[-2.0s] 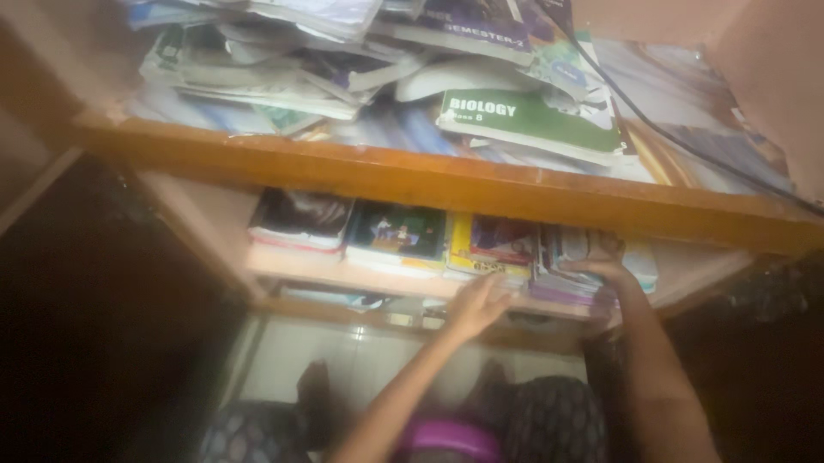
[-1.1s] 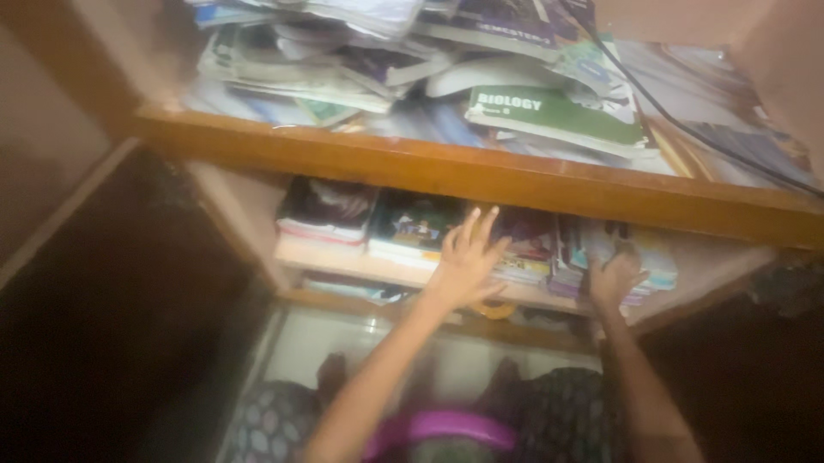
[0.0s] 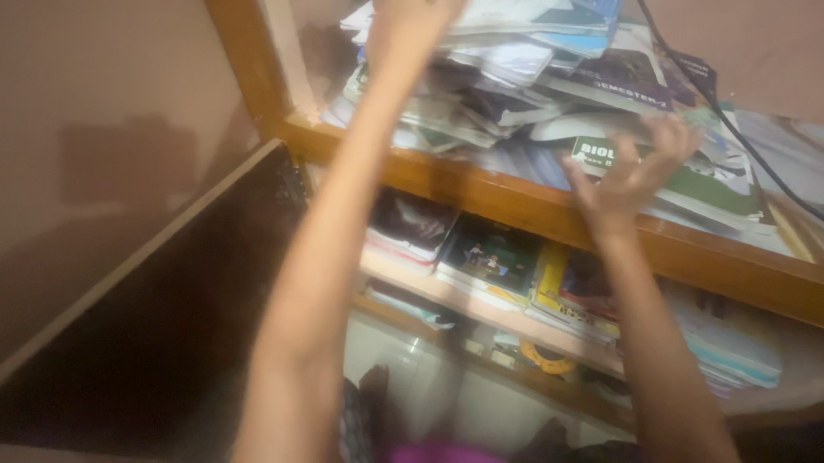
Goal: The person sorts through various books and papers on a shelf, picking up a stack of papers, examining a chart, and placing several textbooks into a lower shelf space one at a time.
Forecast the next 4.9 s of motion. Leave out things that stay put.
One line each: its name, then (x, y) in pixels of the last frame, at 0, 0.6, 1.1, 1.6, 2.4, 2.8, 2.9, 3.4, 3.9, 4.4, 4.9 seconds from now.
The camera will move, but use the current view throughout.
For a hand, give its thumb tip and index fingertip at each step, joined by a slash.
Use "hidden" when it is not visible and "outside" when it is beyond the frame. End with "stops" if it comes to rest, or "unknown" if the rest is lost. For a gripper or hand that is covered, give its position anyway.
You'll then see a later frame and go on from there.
white and pale blue illustrated notebook: (509, 13) (512, 10) (502, 28) (487, 82) (446, 258) (493, 313) (518, 317) (670, 337) (688, 330) (685, 325) (696, 323)
left hand: outside outside/(421, 0) (410, 58)/(422, 84) (405, 194)/(397, 188) (405, 327)/(404, 317) (448, 351)/(444, 341) (468, 344)/(466, 336) (614, 326)/(600, 301) (643, 333)/(641, 316) (609, 336)/(610, 329) (589, 330)/(590, 324)
right hand: (564, 151)/(616, 129) (556, 143)/(599, 132) (625, 144)/(614, 141) (554, 149)/(564, 133) (502, 312)/(511, 299) (529, 330)/(537, 322) (557, 330)/(564, 324) (721, 351)/(722, 366) (648, 390)/(686, 348) (685, 363)/(722, 321) (689, 356)/(731, 308)

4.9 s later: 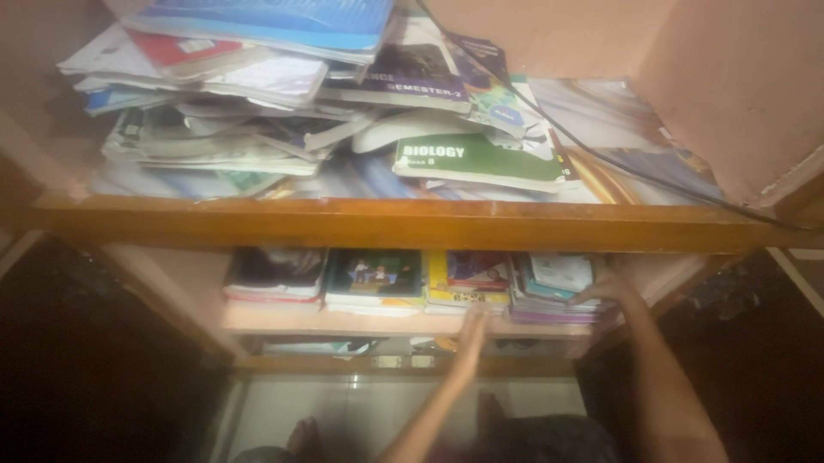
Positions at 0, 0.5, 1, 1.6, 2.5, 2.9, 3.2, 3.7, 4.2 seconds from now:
blue notebook with chart cover: (270, 15) (270, 15) (270, 15) (253, 5) (332, 104) (389, 172) (366, 251) (362, 331) (529, 298)
left hand: (481, 316)/(482, 306) (473, 311)/(469, 301) (262, 125)/(193, 71) (326, 205)/(298, 110) (185, 205)/(235, 188) (314, 285)/(317, 266) (334, 365)/(316, 349) (350, 414)/(341, 397) (472, 321)/(465, 301)
right hand: (564, 304)/(581, 248) (483, 312)/(478, 294) (370, 22)/(375, 20) (310, 45)/(332, 59) (432, 188)/(460, 204) (456, 266)/(456, 259) (440, 331)/(453, 298) (433, 380)/(437, 349) (563, 338)/(570, 327)

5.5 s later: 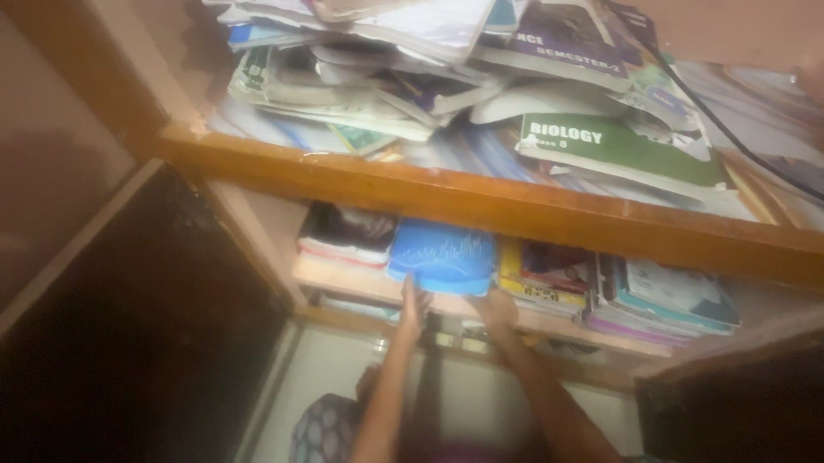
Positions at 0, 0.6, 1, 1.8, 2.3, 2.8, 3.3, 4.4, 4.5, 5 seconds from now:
red notebook with yellow stripes: hidden hidden hidden outside (245, 87) (258, 196) (308, 319) (681, 309) (680, 303) (693, 309)
left hand: (408, 278)/(415, 275) (414, 269)/(409, 266) (358, 124)/(337, 114) outside (285, 213)/(279, 232) (281, 263)/(271, 244) (316, 373)/(300, 352) (631, 304)/(604, 265) (643, 311)/(620, 276) (656, 348)/(641, 318)
right hand: (463, 296)/(480, 290) (451, 286)/(464, 288) (484, 141)/(544, 123) (481, 120)/(530, 114) (547, 125)/(539, 101) (398, 207)/(410, 177) (405, 323)/(415, 301) (744, 316)/(735, 322) (729, 314)/(737, 331) (632, 330)/(654, 293)

